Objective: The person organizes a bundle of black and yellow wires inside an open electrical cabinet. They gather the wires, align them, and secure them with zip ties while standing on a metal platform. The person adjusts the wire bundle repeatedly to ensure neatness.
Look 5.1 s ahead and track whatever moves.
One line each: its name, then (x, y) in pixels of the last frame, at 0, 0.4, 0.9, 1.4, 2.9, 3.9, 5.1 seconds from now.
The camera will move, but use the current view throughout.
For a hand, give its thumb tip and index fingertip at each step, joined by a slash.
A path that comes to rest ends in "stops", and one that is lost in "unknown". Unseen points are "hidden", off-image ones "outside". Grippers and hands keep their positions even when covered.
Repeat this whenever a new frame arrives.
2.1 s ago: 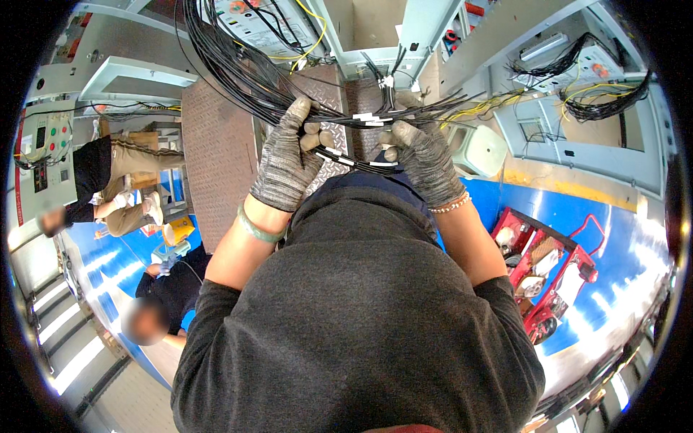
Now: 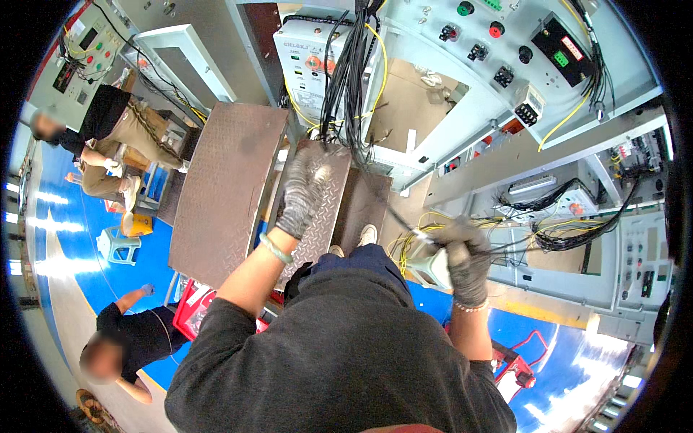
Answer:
black wire bundle: (344, 92) (355, 83) (340, 81) (358, 87) (343, 90) (350, 63) (324, 31)
thin strand of black wires: hidden hidden hidden hidden (415, 89) (421, 116) (370, 90)
left hand: (327, 166)/(315, 153) (322, 156)/(327, 160) (291, 155)/(296, 146) (332, 167)/(333, 157) (366, 140)/(367, 154) (335, 131)/(323, 119) (306, 40)/(303, 26)
right hand: (445, 243)/(437, 240) (414, 217)/(413, 197) (336, 105)/(341, 97) (365, 126)/(370, 120) (428, 116)/(424, 124) (449, 165)/(442, 176) (395, 160)/(393, 142)

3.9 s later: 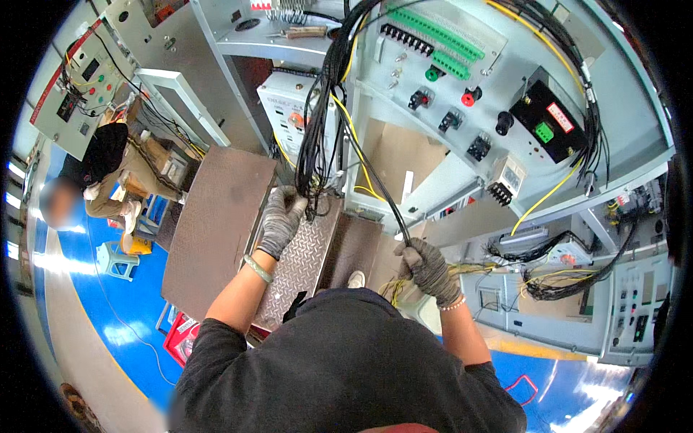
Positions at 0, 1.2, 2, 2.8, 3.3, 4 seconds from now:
black wire bundle: (317, 135) (297, 95) (334, 105) (344, 90) (334, 82) (331, 93)
thin strand of black wires: (384, 195) (338, 162) (357, 157) (359, 149) hidden hidden
left hand: (305, 202)/(294, 188) (286, 98)/(284, 82) (341, 112)/(335, 96) (349, 109)/(342, 102) (330, 107)/(323, 95) (331, 106)/(328, 99)
right hand: (408, 249)/(403, 256) (362, 233)/(362, 213) (363, 186)/(359, 179) (365, 181)/(365, 172) (377, 146)/(384, 127) (465, 8)/(453, 11)

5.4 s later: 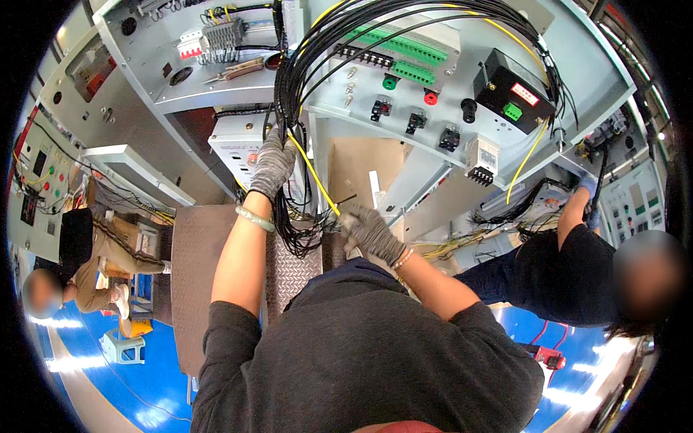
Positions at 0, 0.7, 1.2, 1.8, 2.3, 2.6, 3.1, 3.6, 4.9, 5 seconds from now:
black wire bundle: (285, 119) (283, 119) (284, 108) (291, 86) (294, 93) (291, 94) (284, 95) (288, 98) (293, 106) (291, 108)
yellow wire: (323, 189) (451, 119) outside outside (498, 24) (505, 29) (390, 265) (444, 133) (361, 140) (356, 147)
thin strand of black wires: hidden hidden hidden (394, 140) (372, 151) (372, 159) (359, 161) (353, 168) (340, 155) (340, 159)
left hand: (292, 139)/(283, 124) (287, 141)/(280, 130) (295, 131)/(294, 127) (314, 97)/(312, 104) (316, 104)/(312, 111) (313, 109)/(309, 115) (298, 114)/(296, 121) (305, 113)/(304, 120) (305, 116)/(303, 124) (306, 117)/(303, 127)
right hand: (342, 220)/(340, 222) (453, 118)/(448, 99) outside outside (560, 79)/(563, 79) (557, 81)/(563, 85) (528, 202)/(526, 184) (554, 167)/(556, 166) (366, 183)/(363, 160) (364, 183)/(361, 165)

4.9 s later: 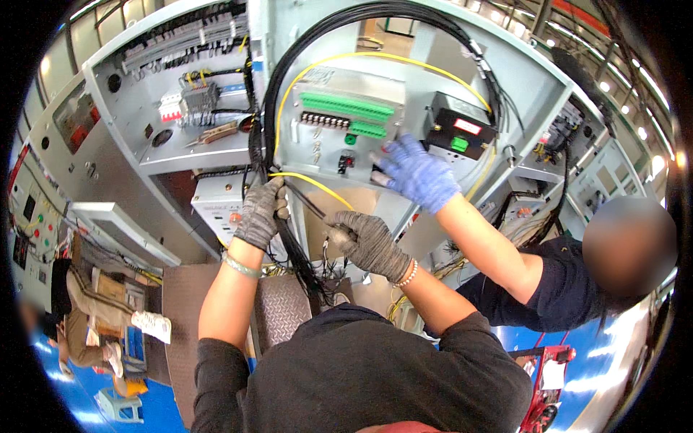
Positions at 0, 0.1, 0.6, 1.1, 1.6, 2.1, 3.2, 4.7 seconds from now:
black wire bundle: (267, 168) (266, 170) (263, 181) (262, 179) (259, 179) (260, 177) (260, 166) (270, 181)
yellow wire: (330, 193) (328, 199) (305, 184) (289, 235) (287, 243) (289, 249) (281, 246) (290, 242)
thin strand of black wires: (314, 208) (315, 212) (308, 220) (314, 225) (313, 221) (360, 188) (341, 119) (331, 163)
left hand: (279, 176)/(278, 184) (280, 177)/(278, 186) (277, 185)/(275, 188) (278, 197)/(283, 195) (271, 192)/(272, 194) (272, 184)/(271, 195) (275, 191)/(270, 193) (266, 174)/(275, 180)
right hand: (339, 230)/(335, 210) (337, 230)/(333, 215) (319, 197)/(316, 189) (307, 265)/(297, 269) (307, 232)/(297, 228) (275, 179)/(273, 168) (241, 144)/(259, 143) (285, 167)/(279, 162)

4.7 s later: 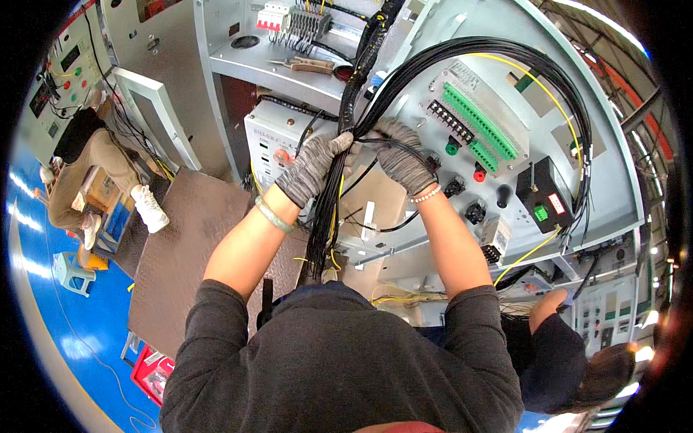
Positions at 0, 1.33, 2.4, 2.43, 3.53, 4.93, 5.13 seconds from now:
black wire bundle: (349, 141) (371, 125) (408, 99) (405, 95) (404, 92) (385, 71) (383, 67)
yellow wire: (338, 211) (364, 189) (398, 215) (396, 214) (399, 187) (403, 152) (400, 149)
thin strand of black wires: (417, 157) (432, 131) hidden hidden (484, 17) (498, 50) (496, 49)
left hand: (349, 133)/(355, 143) (368, 111)/(370, 128) (396, 100)/(388, 99) (388, 98)/(381, 87) (389, 107)/(396, 75) (398, 82)/(396, 78) (381, 84)/(380, 73)
right hand: (370, 135)/(366, 127) (366, 122)/(376, 105) (397, 41)/(413, 40) (396, 42)/(412, 42) (403, 50)/(418, 52) (382, 54)/(402, 53) (381, 53)/(401, 55)

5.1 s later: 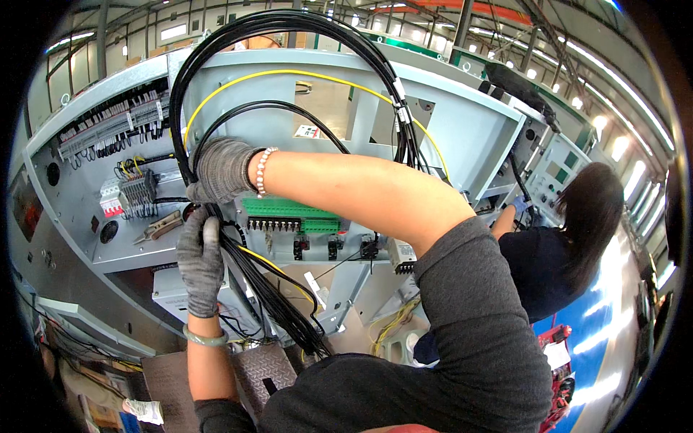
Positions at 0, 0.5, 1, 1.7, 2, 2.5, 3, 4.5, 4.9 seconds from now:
black wire bundle: (206, 206) (208, 210) (212, 230) (218, 235) (218, 233) (228, 232) (225, 232) (233, 235) (227, 237)
thin strand of black wires: (281, 105) (279, 106) (266, 107) (315, 117) (331, 133) (350, 120) (341, 123) (265, 106) (262, 106)
left hand: (213, 223)/(207, 211) (221, 215)/(222, 208) (213, 211)/(219, 214) (212, 210)/(219, 214) (211, 211)/(218, 215) (228, 211)/(227, 213) (228, 211)/(225, 209) (222, 217)/(219, 205) (239, 248)/(233, 236)
right hand: (195, 197)/(213, 180) (191, 198)/(209, 179) (214, 188)/(228, 167) (422, 251)/(421, 244) (401, 257)/(402, 246) (473, 197)/(476, 188) (524, 168)/(528, 153) (196, 204)/(221, 194) (192, 209)/(227, 191)

